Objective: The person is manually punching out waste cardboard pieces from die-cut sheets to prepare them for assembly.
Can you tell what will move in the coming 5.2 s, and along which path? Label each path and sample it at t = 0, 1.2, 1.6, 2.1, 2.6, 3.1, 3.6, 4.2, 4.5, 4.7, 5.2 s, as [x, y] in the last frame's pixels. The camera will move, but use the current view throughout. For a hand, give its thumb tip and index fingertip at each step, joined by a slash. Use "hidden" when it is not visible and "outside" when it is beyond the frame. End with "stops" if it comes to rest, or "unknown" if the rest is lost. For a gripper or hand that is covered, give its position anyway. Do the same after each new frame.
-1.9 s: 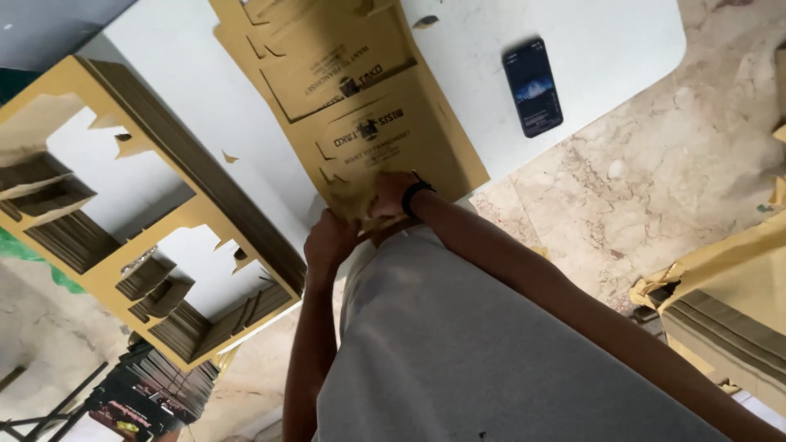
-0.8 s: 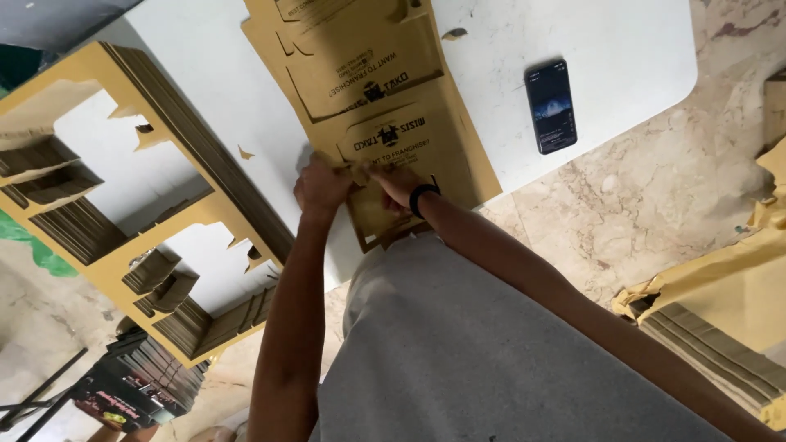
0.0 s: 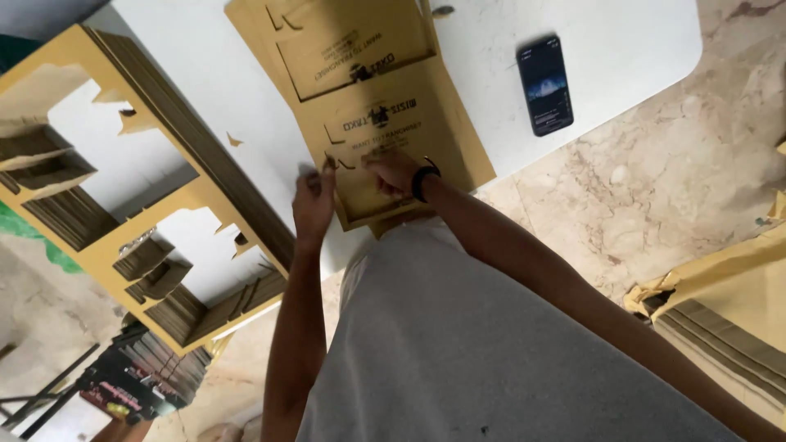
brown die-cut cardboard sheet frame: [366, 92] [370, 101] [366, 105] [378, 107] [385, 111] [380, 114] [372, 105] [371, 108] [366, 108] [370, 103] [371, 110]
bunch of printed cardboard box blanks: [387, 145] [387, 156] [379, 158] [395, 162] [406, 169] [394, 170] [393, 161] stops
left hand: [335, 172]/[317, 176] [355, 229]/[370, 237] [333, 230]/[330, 235] [432, 185]/[418, 140] [461, 199]/[437, 130] [417, 186]/[430, 131] [419, 129]/[362, 96] [416, 121]/[348, 98] [419, 116]/[345, 98] [412, 118]/[343, 98] [437, 139]/[368, 105]
right hand: [366, 165]/[375, 190] [385, 209]/[395, 192] [436, 176]/[438, 171] [465, 198]/[474, 194] [461, 205]/[453, 219] [462, 207]/[467, 229] [435, 143]/[449, 124] [436, 121]/[444, 126] [428, 126]/[439, 126] [426, 139]/[433, 138] [450, 147]/[453, 141]

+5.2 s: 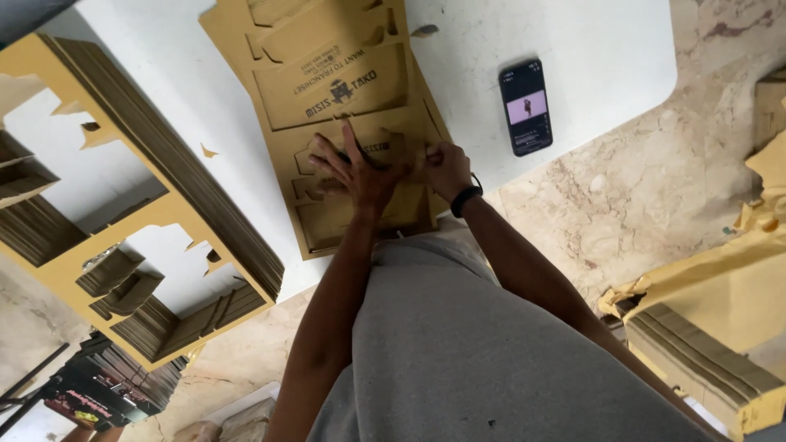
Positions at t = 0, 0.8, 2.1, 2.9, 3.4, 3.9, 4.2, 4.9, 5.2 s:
brown die-cut cardboard sheet frame: [344, 123] [342, 121] [335, 117] [334, 121] [335, 120] [335, 121] [333, 123] [333, 125] [320, 129]
left hand: [410, 156]/[340, 120] [402, 146]/[339, 118] [399, 174]/[362, 125] [409, 180]/[357, 128] [384, 158]/[358, 127] [388, 159]/[359, 129] [387, 158]/[358, 128] [307, 154]/[279, 116] [300, 154]/[276, 119]
right hand: [425, 161]/[429, 155] [410, 173]/[426, 175] [407, 164]/[418, 177] [411, 156]/[425, 167] [402, 149]/[411, 149] [391, 144]/[399, 152] [397, 133]/[395, 144] [389, 127]/[385, 148] [375, 139]/[379, 164]

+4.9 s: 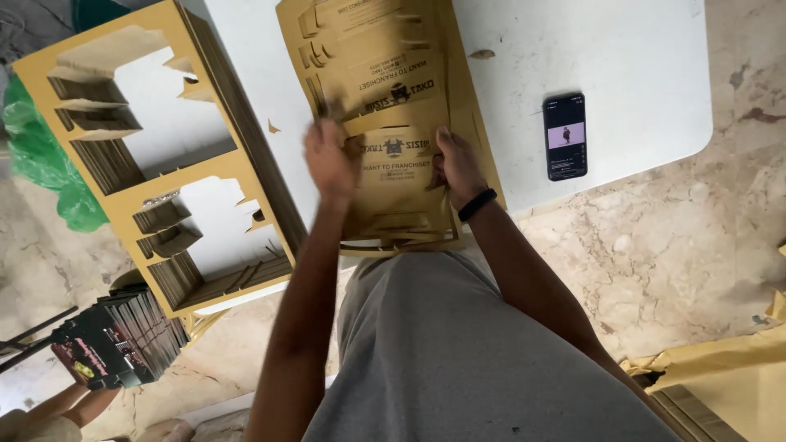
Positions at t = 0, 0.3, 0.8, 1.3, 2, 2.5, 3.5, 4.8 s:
brown die-cut cardboard sheet frame: [391, 119] [381, 117] [390, 116] [418, 97] [437, 196] [338, 223] [111, 200] [184, 176]
left hand: [360, 145]/[345, 105] [354, 143]/[340, 109] [348, 142]/[329, 108] [363, 129]/[361, 86] [383, 251]/[349, 208] [257, 315]/[196, 276] [34, 257]/outside [151, 217]/[106, 170]
right hand: [441, 126]/[432, 147] [429, 129]/[428, 152] [452, 134]/[450, 157] [506, 134]/[495, 148] [512, 195]/[515, 153] [459, 186]/[468, 124] [191, 204]/[165, 156] [228, 179]/[226, 139]

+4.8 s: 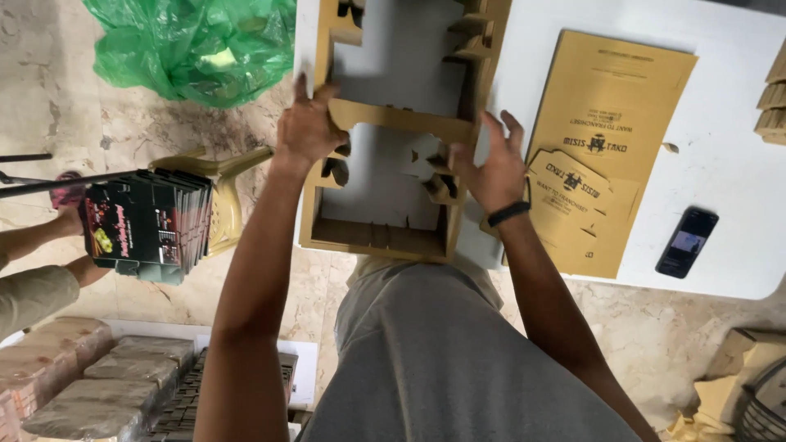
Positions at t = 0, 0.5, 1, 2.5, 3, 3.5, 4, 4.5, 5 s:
bunch of printed cardboard box blanks: [562, 209] [553, 209] [554, 215] hidden hidden [540, 182] [578, 233] [623, 260] [706, 199]
left hand: [345, 141]/[340, 77] [349, 171]/[331, 114] [342, 141]/[348, 111] [473, 236]/[469, 211] unknown
right hand: [459, 149]/[484, 115] [587, 237]/[600, 227] [605, 256]/[610, 245] unknown

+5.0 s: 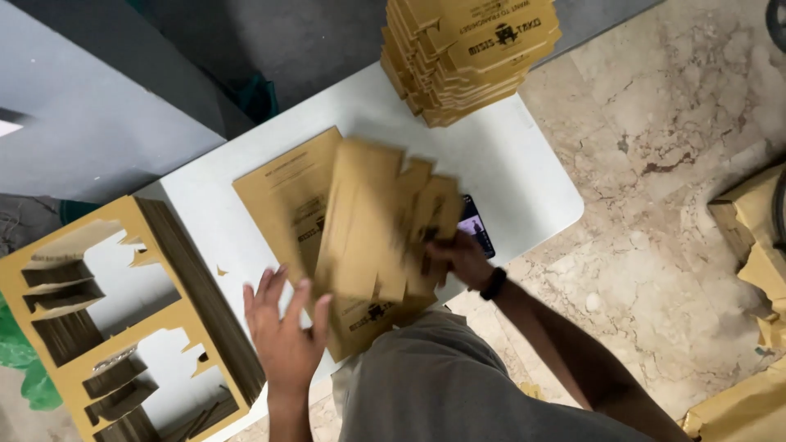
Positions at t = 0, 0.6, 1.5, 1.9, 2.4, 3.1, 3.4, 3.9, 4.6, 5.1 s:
bunch of printed cardboard box blanks: [387, 227] [489, 12] hidden hidden hidden hidden hidden hidden hidden hidden
brown printed cardboard sheets with silver backing: [313, 233] [330, 246] [331, 245] [331, 246] [332, 245] [332, 243] [323, 227] [328, 226] [330, 237] [334, 251]
left hand: [330, 297]/[311, 282] [333, 348]/[317, 344] [331, 341]/[318, 342] [329, 347]/[319, 347] [315, 346]/[309, 338] [271, 309]/[254, 292] [285, 272]/[290, 280] [295, 282]/[299, 290] [302, 290]/[297, 296] [285, 319]/[284, 306]
right hand: [429, 248]/[427, 235] [498, 35]/[489, 35] [417, 290]/[426, 282] [418, 292]/[425, 283] [429, 278]/[432, 280] [381, 226]/[384, 214] [370, 216]/[382, 218] [374, 234]/[383, 231] [382, 247]/[401, 243] [403, 244]/[398, 243]

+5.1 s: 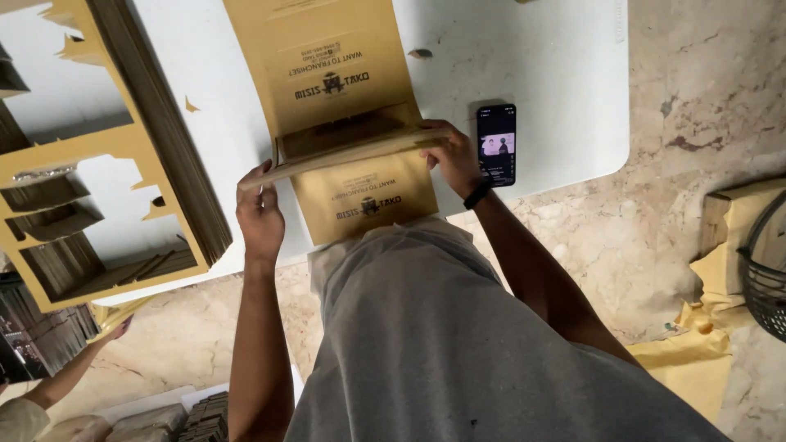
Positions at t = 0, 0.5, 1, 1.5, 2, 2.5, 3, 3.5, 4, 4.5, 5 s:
left hand: [267, 180]/[269, 165] [292, 195]/[292, 185] [318, 248]/[296, 211] [308, 194]/[306, 202] [311, 200]/[303, 209] [307, 181]/[299, 191] [309, 192]/[308, 195] [315, 203]/[305, 212] [311, 200]/[309, 216] [312, 201]/[309, 208] [328, 201]/[318, 205]
right hand: [426, 133]/[420, 131] [423, 159]/[427, 140] [428, 216]/[417, 186] [352, 186]/[350, 185] [297, 176]/[312, 186] [301, 193]/[327, 203] [300, 197]/[327, 201] [324, 206]/[345, 209] [327, 214]/[346, 221] [326, 199]/[344, 212] [339, 201]/[345, 206]

